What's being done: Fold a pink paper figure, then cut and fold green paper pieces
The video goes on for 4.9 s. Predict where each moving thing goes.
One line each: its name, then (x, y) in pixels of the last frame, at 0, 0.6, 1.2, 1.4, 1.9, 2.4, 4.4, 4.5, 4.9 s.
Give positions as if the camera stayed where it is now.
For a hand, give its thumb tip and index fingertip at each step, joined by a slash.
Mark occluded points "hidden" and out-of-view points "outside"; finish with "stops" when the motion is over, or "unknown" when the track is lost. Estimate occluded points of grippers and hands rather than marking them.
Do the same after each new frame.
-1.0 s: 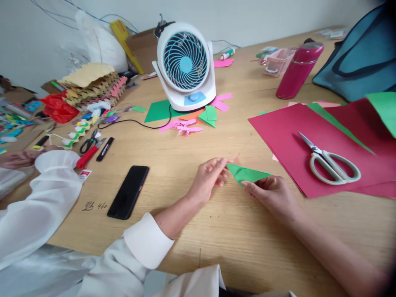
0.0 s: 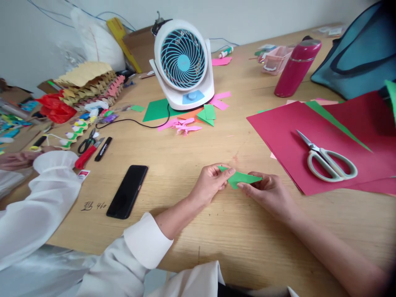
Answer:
folded green paper triangle: (239, 177) (244, 179) (246, 185) (245, 180) (235, 186) (240, 174) (249, 211) stops
left hand: (238, 169)/(231, 177) (243, 183)/(228, 186) (242, 177)/(238, 183) (241, 176)/(235, 182) (238, 174)/(235, 180) (231, 168)/(233, 169) (249, 216)/(245, 203) (250, 216)/(245, 203) (248, 209)/(243, 202)
right hand: (235, 186)/(244, 190) (246, 173)/(246, 178) (243, 178)/(250, 187) (242, 178)/(249, 185) (240, 182)/(246, 189) (249, 170)/(250, 178) unknown

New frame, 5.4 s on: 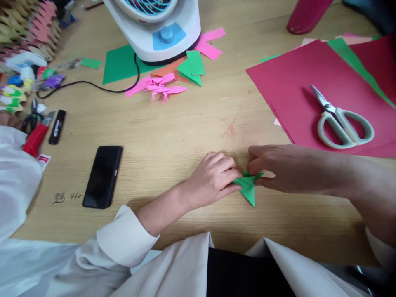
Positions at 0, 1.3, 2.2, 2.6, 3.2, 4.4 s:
left hand: (245, 189)/(238, 179) (227, 170)/(223, 173) (225, 171)/(221, 171) (220, 185)/(229, 180) (219, 185)/(230, 173) (219, 187)/(229, 171)
right hand: (258, 179)/(265, 185) (247, 176)/(259, 180) stops

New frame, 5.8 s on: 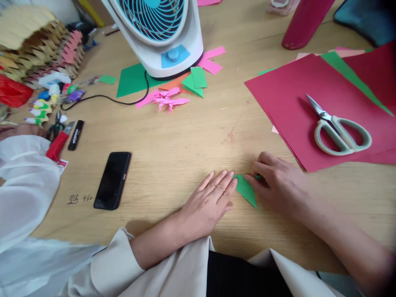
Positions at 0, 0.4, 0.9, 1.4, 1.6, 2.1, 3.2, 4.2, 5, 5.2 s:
folded green paper triangle: (246, 188) (247, 187) (248, 186) (248, 182) (249, 183) (248, 184) (250, 184) (247, 180) (245, 160) (235, 158)
left hand: (230, 205)/(237, 183) (239, 216)/(237, 181) (242, 221)/(239, 182) (244, 225)/(240, 183) (245, 224)/(241, 182) unknown
right hand: (247, 175)/(258, 182) (250, 173)/(257, 179) (260, 173)/(259, 175) (256, 205)/(243, 187) (256, 205)/(245, 186) (256, 205)/(251, 183) (256, 201)/(253, 176) (263, 201)/(252, 192) (236, 159)/(243, 164) (233, 148)/(244, 156)

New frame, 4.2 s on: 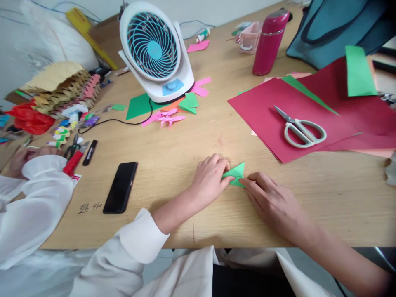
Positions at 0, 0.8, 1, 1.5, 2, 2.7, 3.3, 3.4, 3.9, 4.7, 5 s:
folded green paper triangle: (235, 174) (230, 156) (223, 156) (221, 156) (221, 156) (219, 161) (214, 158) (212, 157) (218, 148) (218, 158) (214, 157)
left hand: (232, 178)/(228, 172) (225, 162)/(222, 154) (218, 156)/(217, 158) (219, 155)/(215, 162) (218, 155)/(212, 162) (217, 153)/(213, 162) (215, 150)/(209, 160) (213, 148)/(208, 158) (214, 149)/(210, 159) (211, 150)/(212, 151) (208, 147)/(204, 140)
right hand: (249, 191)/(240, 183) (221, 155)/(229, 160) (219, 147)/(230, 154) (217, 150)/(228, 155) (222, 140)/(226, 151) (220, 144)/(229, 159) (216, 161)/(222, 166) (216, 159)/(223, 165) (221, 146)/(228, 156) (221, 150)/(227, 154) (221, 153)/(225, 157)

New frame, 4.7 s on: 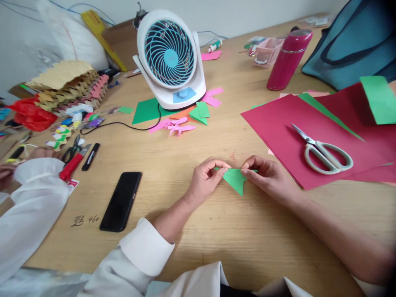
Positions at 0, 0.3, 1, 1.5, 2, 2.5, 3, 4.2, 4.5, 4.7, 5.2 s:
folded green paper triangle: (235, 179) (229, 177) (229, 171) (229, 172) (228, 176) (224, 186) (220, 191) (220, 194) (220, 196) stops
left hand: (227, 169)/(228, 170) (224, 166)/(219, 157) (221, 167)/(226, 154) (222, 168)/(223, 154) (228, 171)/(226, 162) (221, 184)/(221, 185) (212, 188)/(216, 194) (226, 196)/(221, 198) (226, 194)/(218, 200) (227, 191)/(217, 201) (214, 180)/(209, 199)
right hand: (240, 171)/(244, 175) (238, 174)/(241, 177) (238, 174)/(237, 172) (237, 179)/(235, 167) (235, 182)/(233, 177) (254, 181)/(249, 177) (238, 211)/(229, 200) (241, 211)/(238, 207) (237, 214)/(230, 202) (237, 213)/(231, 204) (237, 214)/(232, 208)

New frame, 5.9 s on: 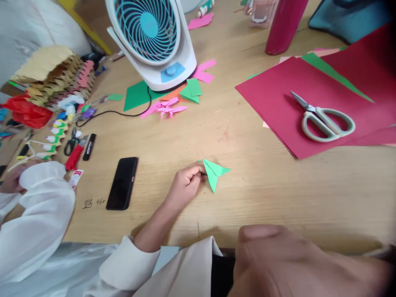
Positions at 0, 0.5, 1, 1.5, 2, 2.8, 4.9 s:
folded green paper triangle: (214, 172) (224, 173) (222, 172) (221, 173) (219, 166) (238, 170) (234, 182)
left hand: (201, 176)/(213, 176) (216, 193)/(226, 170) (219, 183)/(221, 164) (222, 181)/(220, 159) (218, 167)/(214, 170) (229, 175)/(223, 180) (231, 210)/(233, 183)

